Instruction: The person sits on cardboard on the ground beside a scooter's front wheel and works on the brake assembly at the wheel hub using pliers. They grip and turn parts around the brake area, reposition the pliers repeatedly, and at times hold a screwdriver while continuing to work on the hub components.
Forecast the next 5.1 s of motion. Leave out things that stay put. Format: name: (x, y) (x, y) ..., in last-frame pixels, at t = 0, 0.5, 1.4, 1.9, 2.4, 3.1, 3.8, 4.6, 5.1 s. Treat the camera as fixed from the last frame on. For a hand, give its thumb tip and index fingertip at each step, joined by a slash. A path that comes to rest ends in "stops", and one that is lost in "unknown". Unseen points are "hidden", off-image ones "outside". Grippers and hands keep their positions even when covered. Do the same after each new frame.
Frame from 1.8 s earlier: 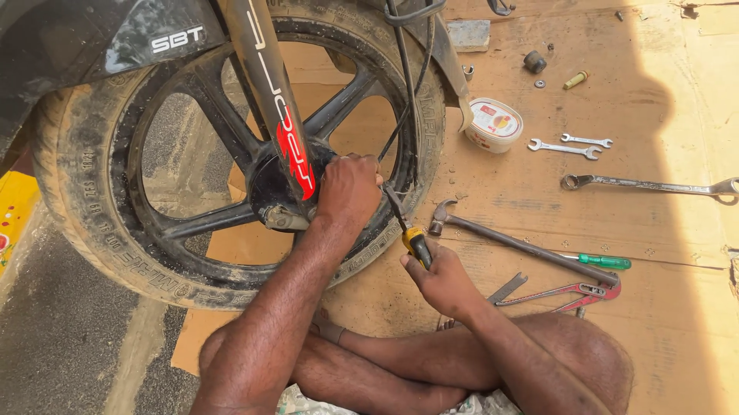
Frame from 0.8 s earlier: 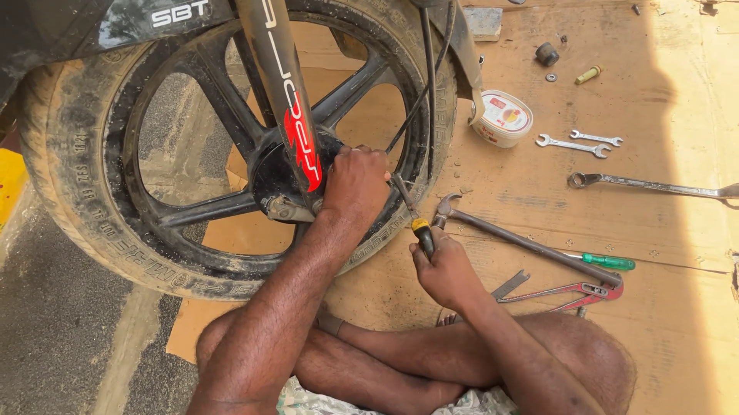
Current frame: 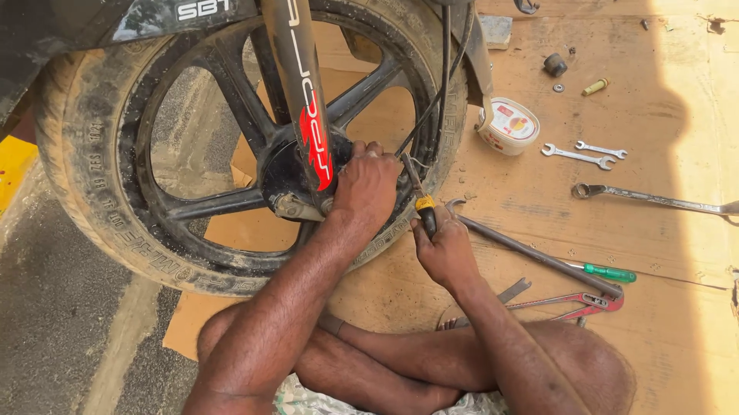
yellow and black pliers: (424, 203) (430, 233) (422, 229) (421, 216) (417, 218) (421, 217) (406, 218) (413, 216) (418, 217)
right hand: (416, 222)/(428, 219) (422, 258)/(429, 256) (419, 243)/(413, 245) (407, 240)/(417, 243) (424, 230)/(412, 229) (412, 234)/(431, 233) (407, 240)/(392, 227) (421, 226)/(405, 225) (424, 219)/(408, 228)

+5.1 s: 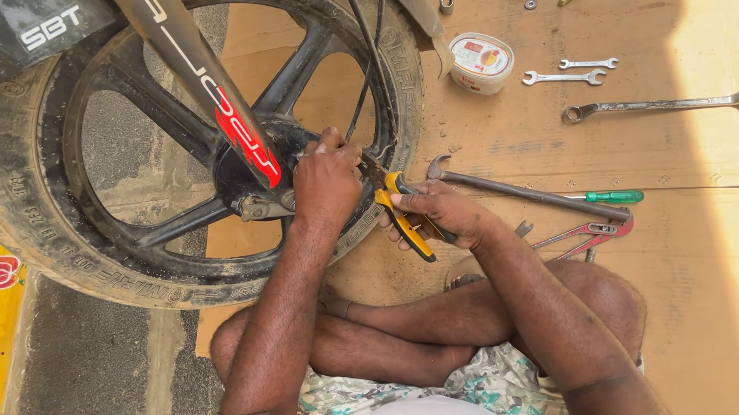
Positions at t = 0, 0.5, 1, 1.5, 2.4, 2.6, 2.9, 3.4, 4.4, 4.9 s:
yellow and black pliers: (391, 195) (383, 199) (385, 200) (384, 203) (384, 199) (384, 200) (386, 203) (377, 195) (355, 202) (363, 199)
left hand: (345, 167)/(355, 158) (347, 160)/(353, 156) (339, 169)/(352, 153) (343, 163)/(352, 153) (343, 166)/(353, 152) (342, 169)/(353, 153) (343, 171)/(353, 154) (383, 253)/(346, 225) (389, 254)/(352, 205) (380, 232)/(358, 225)
right hand: (397, 197)/(384, 208) (383, 206)/(379, 219) (390, 221)/(376, 211) (394, 228)/(376, 221) (398, 217)/(378, 214) (394, 216)/(377, 215) (388, 214)/(377, 213) (386, 196)/(374, 222) (355, 207)/(354, 212) (357, 211)/(367, 216)

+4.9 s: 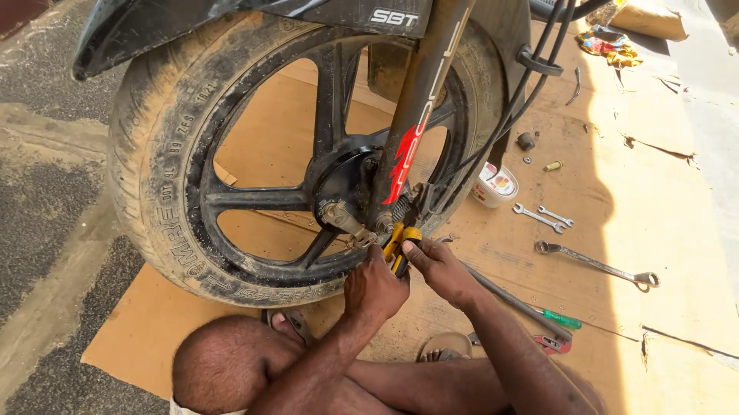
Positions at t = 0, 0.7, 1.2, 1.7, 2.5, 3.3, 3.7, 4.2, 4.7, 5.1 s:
yellow and black pliers: (403, 236) (408, 239) (422, 240) (439, 257) (437, 248) (434, 248) (426, 237) (429, 235) (419, 237) (416, 240)
left hand: (407, 271)/(380, 258) (387, 270)/(373, 251) (422, 310)/(388, 248) (437, 204)/(435, 199) (418, 210)/(413, 206) (420, 210)/(419, 202) (422, 277)/(419, 252) (429, 307)/(401, 235) (427, 298)/(393, 247) (409, 283)/(391, 264)
right hand: (404, 244)/(395, 253) (408, 252)/(402, 258) (415, 252)/(406, 242) (441, 263)/(429, 257) (436, 270)/(428, 252) (440, 249)/(422, 253) (448, 237)/(416, 259) (448, 237)/(413, 247) (436, 237)/(408, 246) (434, 245)/(424, 250)

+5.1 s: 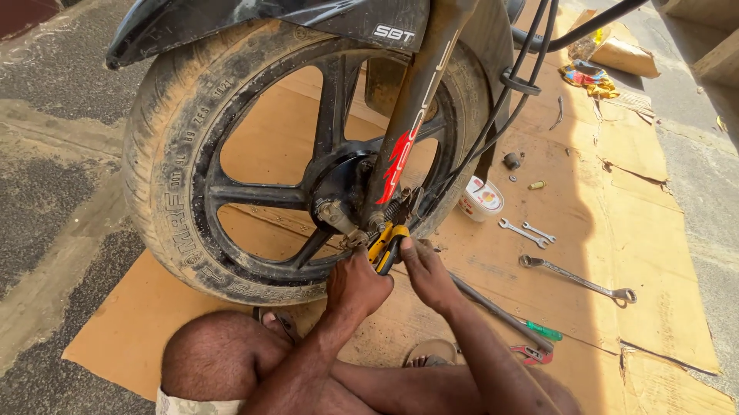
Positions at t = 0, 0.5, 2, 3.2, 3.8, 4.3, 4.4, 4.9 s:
yellow and black pliers: (391, 235) (391, 233) (387, 225) (385, 230) (387, 228) (385, 230) (384, 230) (378, 223)
claw hammer: (483, 301) (473, 283) (458, 227) (456, 219) (569, 267) (473, 254) (437, 236) (446, 214)
right hand: (408, 239)/(399, 246) (448, 282)/(463, 272) (453, 253)/(461, 244) (462, 232)/(461, 243) (528, 259)/(500, 242) (458, 258)/(452, 246) (435, 240)/(434, 238) (450, 228)/(449, 245)

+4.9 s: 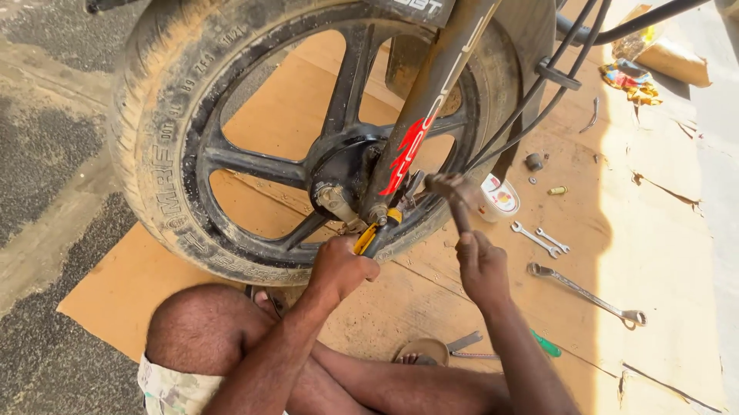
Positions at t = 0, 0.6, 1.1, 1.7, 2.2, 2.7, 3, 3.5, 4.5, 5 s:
yellow and black pliers: (387, 219) (389, 224) (390, 228) (387, 222) (394, 235) (411, 243) (409, 241) (418, 254) (411, 259) (407, 258)
claw hammer: (462, 219) (554, 261) (520, 266) (472, 227) (488, 259) (469, 294) stops
left hand: (372, 270)/(365, 263) (372, 273)/(363, 266) (374, 272)/(365, 263) (370, 273)/(363, 264) (373, 281)/(365, 255) (390, 268)/(399, 276) (396, 270)/(399, 269) (435, 236)/(444, 213) (419, 198)/(418, 195) (418, 198)/(417, 194)
right hand: (464, 235)/(461, 252) (521, 266)/(496, 261) (515, 274)/(491, 245) (473, 242)/(468, 258) (468, 268)/(497, 277) (435, 291)/(447, 288) (426, 248)/(398, 256) (411, 263)/(400, 259) (406, 285)/(397, 272) (402, 283)/(393, 267)

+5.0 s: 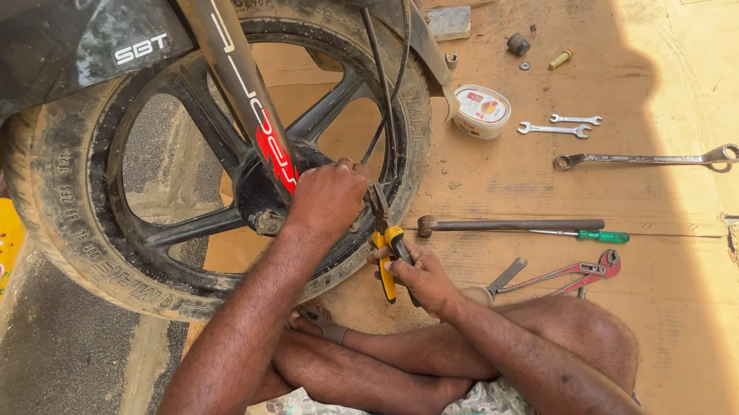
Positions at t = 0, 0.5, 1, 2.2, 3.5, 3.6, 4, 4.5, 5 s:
yellow and black pliers: (387, 239) (388, 237) (397, 228) (391, 224) (397, 231) (416, 211) (404, 235) (387, 241) (389, 238)
right hand: (390, 265)/(379, 254) (385, 255)/(375, 247) (398, 238)/(393, 247) (388, 237)/(391, 242) (400, 239)/(410, 254) (395, 239)/(409, 245) (392, 254)/(403, 260) (393, 265)/(379, 258) (392, 252)/(379, 244)

